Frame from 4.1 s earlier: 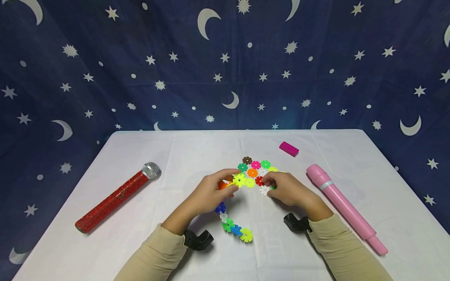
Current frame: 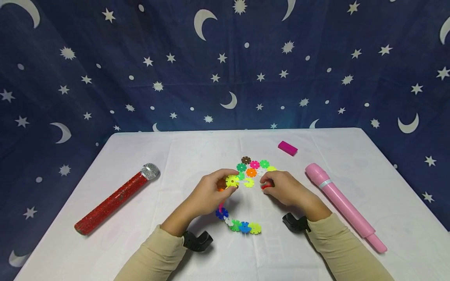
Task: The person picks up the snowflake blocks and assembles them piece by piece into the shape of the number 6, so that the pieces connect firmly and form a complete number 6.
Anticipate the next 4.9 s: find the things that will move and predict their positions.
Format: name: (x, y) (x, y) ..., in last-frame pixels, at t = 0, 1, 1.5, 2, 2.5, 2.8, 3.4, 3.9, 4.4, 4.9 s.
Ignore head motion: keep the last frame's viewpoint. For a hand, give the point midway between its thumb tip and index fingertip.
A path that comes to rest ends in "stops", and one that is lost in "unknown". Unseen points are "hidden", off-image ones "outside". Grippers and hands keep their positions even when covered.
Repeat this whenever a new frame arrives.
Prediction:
white snowflake block: (243, 181) (238, 179) (234, 181) (230, 185) (229, 183) (229, 184) (230, 184) (228, 183) stops
red snowflake block: (266, 186) (250, 178) (245, 182) (238, 184) (237, 183) (238, 182) (238, 181) stops
green snowflake block: (277, 192) (277, 192) (277, 192) (277, 192) (276, 190) (275, 188) (254, 181) (247, 180) stops
right hand: (263, 187) (253, 181) (249, 183) (270, 184) (275, 190) (274, 188) (256, 186) (252, 186) (253, 183) (250, 187)

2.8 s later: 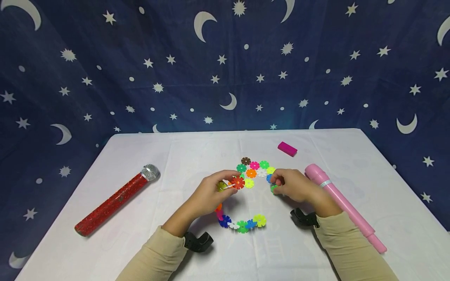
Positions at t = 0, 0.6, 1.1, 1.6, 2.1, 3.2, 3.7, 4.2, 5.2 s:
green snowflake block: (274, 188) (253, 181) (246, 181) (248, 183) (246, 183) (249, 184) (248, 181) (248, 181) (240, 178)
right hand: (274, 189) (256, 186) (252, 186) (253, 184) (250, 187) (255, 185) (252, 183) (252, 182) (273, 180)

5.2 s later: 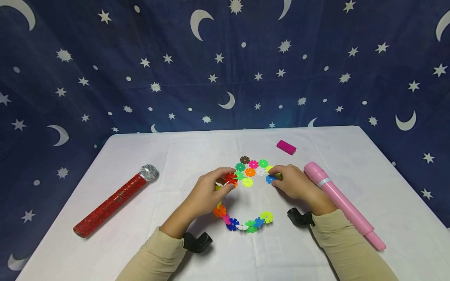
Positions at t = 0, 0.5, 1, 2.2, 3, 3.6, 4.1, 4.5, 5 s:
red snowflake block: (230, 179) (229, 180) (228, 180) (228, 181) (229, 182) (223, 181) stops
green snowflake block: (238, 177) (239, 178) (239, 178) (239, 180) (239, 183) (232, 178) (229, 183) stops
light blue snowflake block: (271, 179) (273, 183) (260, 176) (251, 181) (247, 183) (241, 171) (239, 179) stops
yellow snowflake block: (279, 176) (279, 176) (279, 176) (279, 176) (279, 176) (279, 176) (279, 178) (272, 174) (251, 179)
right hand: (272, 179) (273, 184) (262, 177) (253, 182) (250, 182) (279, 171) (282, 175) (275, 178) (255, 179)

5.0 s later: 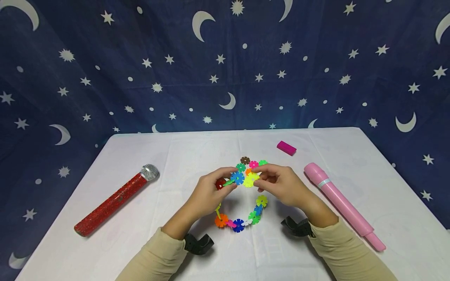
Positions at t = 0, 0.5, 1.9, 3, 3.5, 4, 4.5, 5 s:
yellow snowflake block: (252, 179) (250, 178) (247, 180) (245, 182) (245, 183) (245, 181) (242, 178) (242, 178)
green snowflake block: hidden hidden hidden hidden (290, 181) (273, 175) (254, 179) (253, 180)
right hand: (255, 180) (254, 181) (253, 180) (278, 175) (290, 181) (275, 178) (258, 180) (256, 181)

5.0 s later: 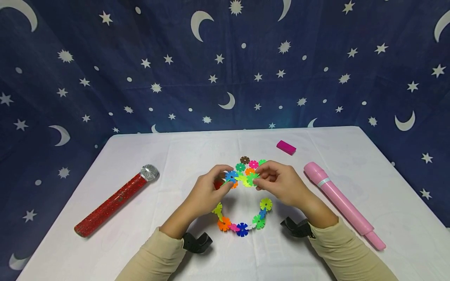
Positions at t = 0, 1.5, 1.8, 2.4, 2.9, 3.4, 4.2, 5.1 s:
multicolored snowflake block chain: (225, 224) (230, 211) (230, 211) (231, 211) (230, 211) (232, 215) (233, 217) (239, 207)
light blue snowflake block: (231, 177) (226, 174) (229, 176) (230, 177) (230, 178) (232, 177) (224, 174) (220, 173)
yellow snowflake block: (242, 178) (237, 175) (239, 177) (240, 178) (241, 180) (242, 179) (234, 174) (230, 171)
green snowflake block: (252, 180) (253, 180) (250, 181) (251, 181) (251, 180) (251, 179) (243, 172) (239, 172)

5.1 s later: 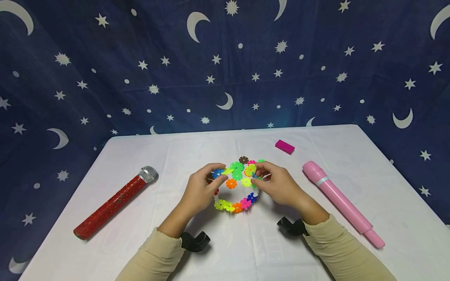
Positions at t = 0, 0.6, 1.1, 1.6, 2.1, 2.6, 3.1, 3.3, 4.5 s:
multicolored snowflake block chain: (238, 208) (238, 208) (241, 213) (243, 222) (242, 225) (242, 225) (247, 222) (247, 223) (243, 225)
white snowflake block: (216, 198) (217, 199) (218, 205) (220, 210) (220, 212) (220, 212) (223, 213) (224, 214) hidden
red snowflake block: (216, 192) (217, 193) (218, 198) (220, 204) (220, 205) (220, 207) (223, 207) hidden hidden
light blue snowflake block: (218, 173) (217, 174) (215, 182) (220, 185) (222, 186) stops
yellow snowflake block: (228, 172) (226, 173) (221, 180) (228, 182) (231, 184) stops
green snowflake block: (237, 172) (235, 170) (230, 175) (236, 177) (240, 180) (240, 181) (241, 182) stops
left hand: (228, 173) (227, 171) (228, 175) (233, 179) (235, 181) (234, 183) (236, 185) stops
right hand: (254, 176) (253, 177) (256, 178) (251, 186) (247, 188) (252, 191) (249, 185) (250, 188) (247, 185)

